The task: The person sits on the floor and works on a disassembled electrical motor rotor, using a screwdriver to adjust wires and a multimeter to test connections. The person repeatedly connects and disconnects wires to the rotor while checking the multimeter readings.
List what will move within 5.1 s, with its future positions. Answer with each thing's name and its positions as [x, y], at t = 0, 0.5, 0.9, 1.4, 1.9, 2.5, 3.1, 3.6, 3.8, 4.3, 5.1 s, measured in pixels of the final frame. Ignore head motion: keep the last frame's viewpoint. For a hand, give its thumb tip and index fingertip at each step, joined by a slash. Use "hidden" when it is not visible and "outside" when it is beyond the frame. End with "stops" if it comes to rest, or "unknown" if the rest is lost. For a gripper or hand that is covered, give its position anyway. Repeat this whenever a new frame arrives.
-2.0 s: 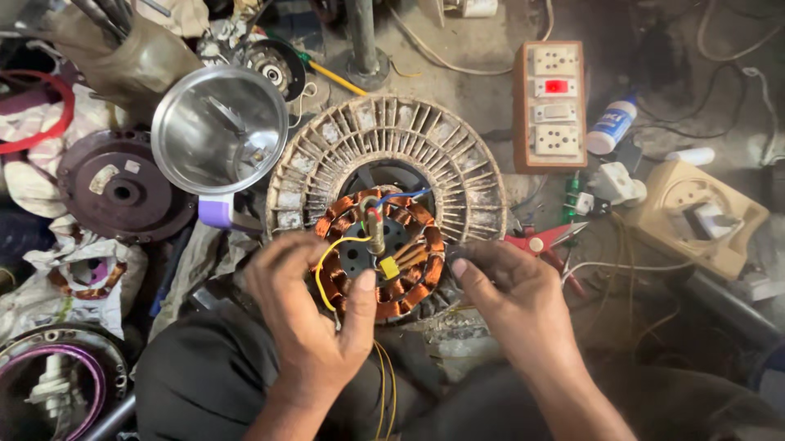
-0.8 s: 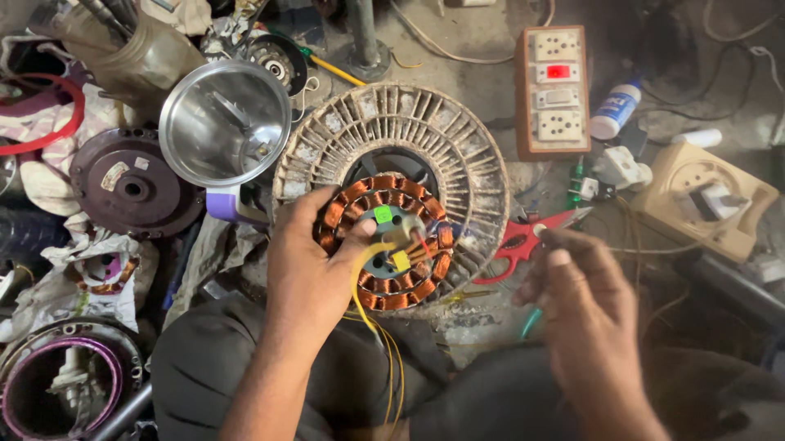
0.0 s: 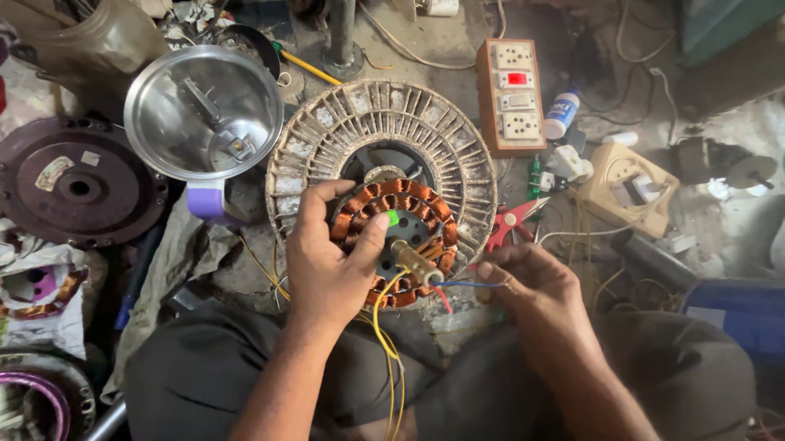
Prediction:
copper-wound motor rotor with shaft and wires: [395, 243] [397, 236] [397, 236] [395, 238] [396, 239] [407, 252] [439, 303] [410, 314] [407, 311] [406, 340] [428, 340]
small piece of sandpaper: [482, 261] [467, 239] [466, 239] [465, 240] [491, 240] [522, 239] [505, 266] [725, 231] [651, 259] [565, 268] [534, 260]
left hand: [384, 217]/[353, 188] [387, 210]/[356, 179] [387, 210]/[357, 181] [386, 213]/[356, 182] [386, 212]/[355, 175] [368, 229]/[372, 193] [397, 274]/[405, 236] [378, 288]/[390, 260] [366, 288]/[386, 264] [368, 311]/[401, 262] [388, 317]/[408, 258]
right hand: [484, 271]/[487, 265] [469, 250]/[470, 224] [495, 243]/[498, 216] [468, 252]/[470, 238] [489, 246]/[501, 217] [531, 264]/[516, 253] [531, 294]/[539, 278] [715, 245]/[687, 233] [659, 275]/[654, 266] [583, 265]/[578, 247] [551, 252]/[539, 235]

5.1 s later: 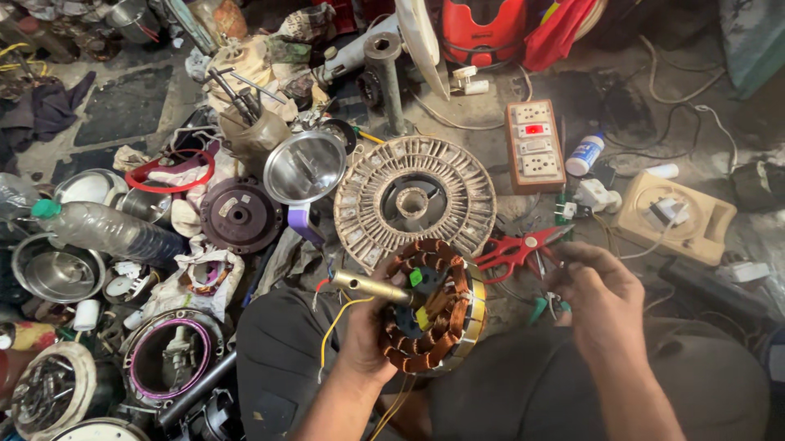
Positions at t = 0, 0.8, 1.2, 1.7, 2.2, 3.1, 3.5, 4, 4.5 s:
copper-wound motor rotor with shaft and wires: [429, 306] [429, 302] [416, 296] [416, 300] [395, 306] [393, 308] [387, 306] [397, 312] [388, 316]
small piece of sandpaper: [559, 272] [499, 283] [508, 274] [480, 290] [529, 268] [497, 284] [484, 290] [456, 301] [532, 265]
left hand: [394, 279]/[419, 248] [407, 279]/[406, 248] [394, 275]/[383, 242] [397, 285]/[383, 248] [371, 281]/[363, 249] [371, 284]/[364, 254] [359, 284]/[357, 261] [375, 289]/[367, 263] [368, 291]/[359, 265]
right hand: [575, 263]/[562, 249] [496, 298]/[498, 296] [513, 283]/[514, 262] [481, 298]/[475, 298] [528, 272]/[520, 268] [537, 271]/[525, 271] [493, 293]/[487, 283] [462, 301]/[463, 292] [531, 275]/[531, 258]

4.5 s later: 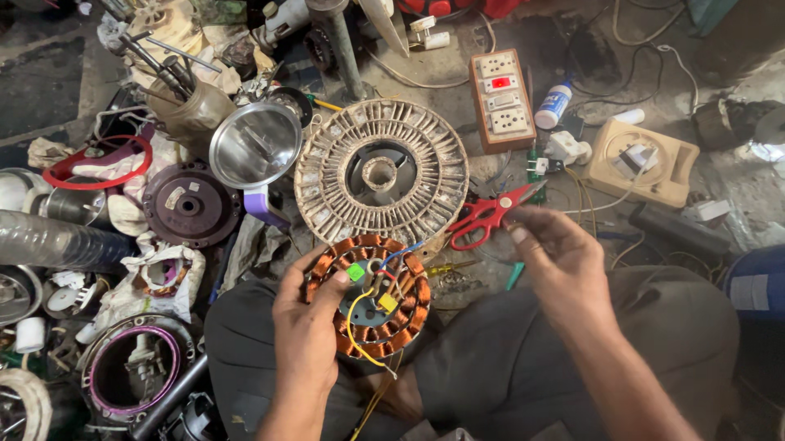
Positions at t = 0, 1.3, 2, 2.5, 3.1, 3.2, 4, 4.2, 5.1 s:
copper-wound motor rotor with shaft and wires: [368, 298] [374, 293] [367, 296] [375, 283] [386, 219] [386, 216] [385, 206] [386, 204] [388, 196]
small piece of sandpaper: [512, 227] [442, 279] [504, 264] [449, 277] [441, 229] [439, 230] [421, 238] [414, 240] hidden
left hand: [343, 274]/[331, 247] [352, 275]/[337, 243] [328, 281]/[332, 256] [337, 263]/[361, 236] [361, 201]/[366, 172] [366, 195]/[370, 168] [363, 216]/[355, 198] [411, 252]/[392, 218] [411, 227]/[410, 219]
right hand: [511, 237]/[510, 219] [448, 284]/[449, 272] [514, 248]/[514, 241] [468, 274]/[454, 280] [438, 232]/[431, 247] [436, 234]/[425, 246] [422, 242]/[412, 253] [416, 243]/[406, 243] [434, 308]/[431, 302]

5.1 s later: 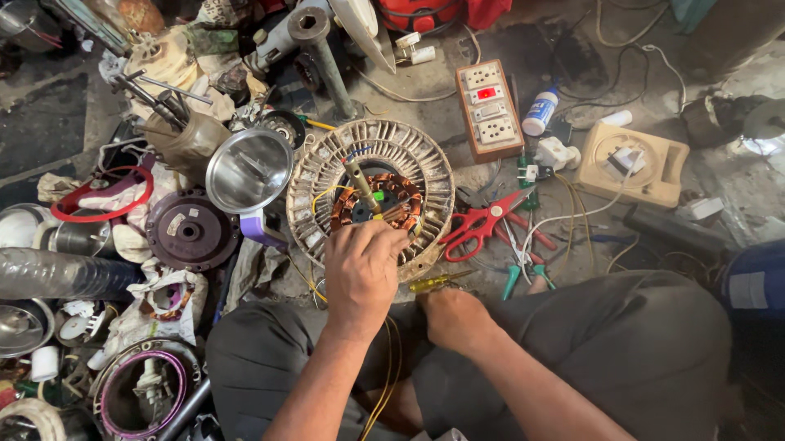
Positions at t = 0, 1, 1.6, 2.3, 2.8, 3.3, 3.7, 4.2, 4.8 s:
yellow-handled screwdriver: [437, 282] hidden hidden [437, 250] [463, 269] [466, 278] [460, 281] [447, 277] [457, 276]
left hand: [402, 243]/[401, 236] [410, 235]/[401, 216] [411, 231]/[407, 224] [418, 245]/[405, 219] [417, 265]/[415, 239] stops
right hand: [435, 317]/[431, 312] [436, 286]/[431, 276] [431, 283]/[424, 273] [463, 259]/[456, 240] [470, 271]/[462, 252] [472, 285]/[467, 265] [464, 286]/[457, 265] [457, 284]/[447, 266] [463, 284]/[455, 258]

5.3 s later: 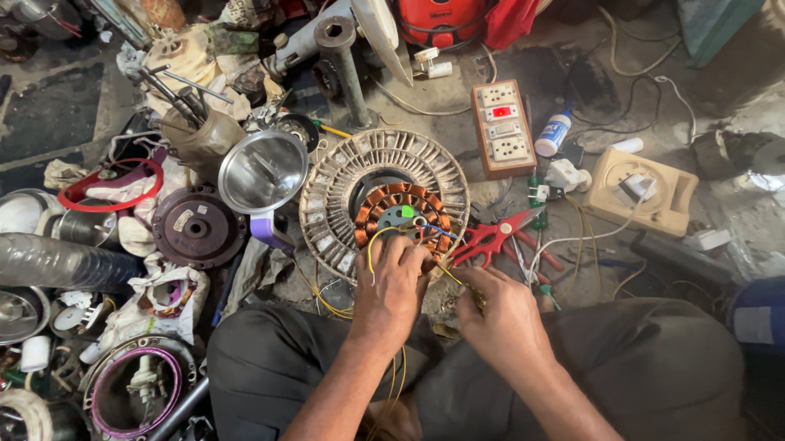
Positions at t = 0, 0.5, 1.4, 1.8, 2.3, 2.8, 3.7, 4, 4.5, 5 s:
yellow-handled screwdriver: [466, 287] [467, 292] [461, 290] [468, 293] [441, 277] [441, 272] [442, 262] [462, 273] [483, 283] [450, 247]
left hand: [427, 274]/[426, 255] [430, 279]/[426, 258] [426, 277]/[422, 252] [428, 278]/[418, 248] [425, 276]/[416, 242] [414, 270]/[414, 242] [420, 260]/[420, 244] [433, 274]/[422, 246] [423, 248]/[406, 211] [427, 239]/[423, 218]
right hand: [468, 296]/[457, 270] [474, 301]/[463, 275] [463, 296]/[455, 278] [461, 295]/[460, 275] [443, 281]/[446, 281] [471, 254]/[482, 255] [455, 261]/[456, 248] [476, 252]/[480, 247] [483, 274]/[492, 251] [449, 253]/[462, 253]

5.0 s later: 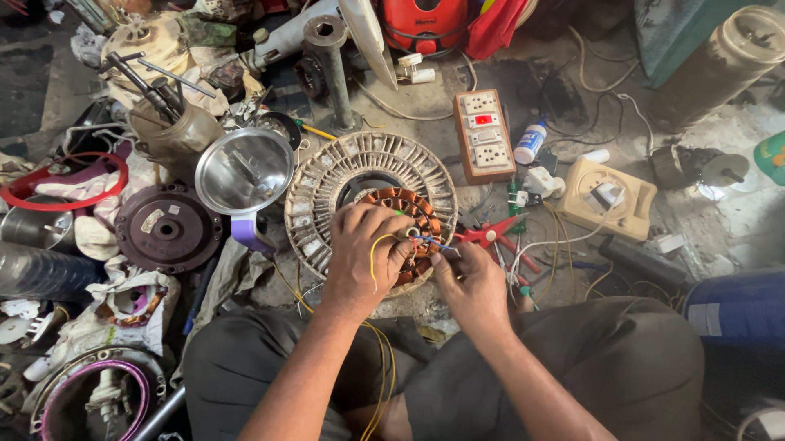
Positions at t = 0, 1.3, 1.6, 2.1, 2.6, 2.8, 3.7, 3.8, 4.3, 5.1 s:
copper-wound motor rotor with shaft and wires: [395, 234] [375, 253] [384, 258] [396, 270] [382, 270] [383, 267] [393, 274] stops
yellow-handled screwdriver: [450, 252] hidden [453, 318] stops
small piece of sandpaper: hidden hidden [487, 292] [472, 275] [521, 266] [506, 275] [527, 263] [504, 294] [461, 293] [469, 298]
left hand: [414, 243]/[411, 222] [378, 223]/[369, 221] [414, 250]/[396, 238] [432, 263]/[413, 249] [415, 265]/[400, 254] [418, 265]/[403, 253] [427, 273]/[415, 260] [426, 270]/[414, 258] [421, 276]/[409, 262] [418, 275]/[407, 263]
right hand: [434, 257]/[445, 257] [452, 280]/[451, 269] [481, 288]/[477, 279] [473, 283]/[469, 267] [526, 259]/[520, 256] [507, 281]/[510, 271] [526, 271]/[527, 251] [513, 278]/[513, 268] [464, 285]/[466, 256] [472, 283]/[474, 256]

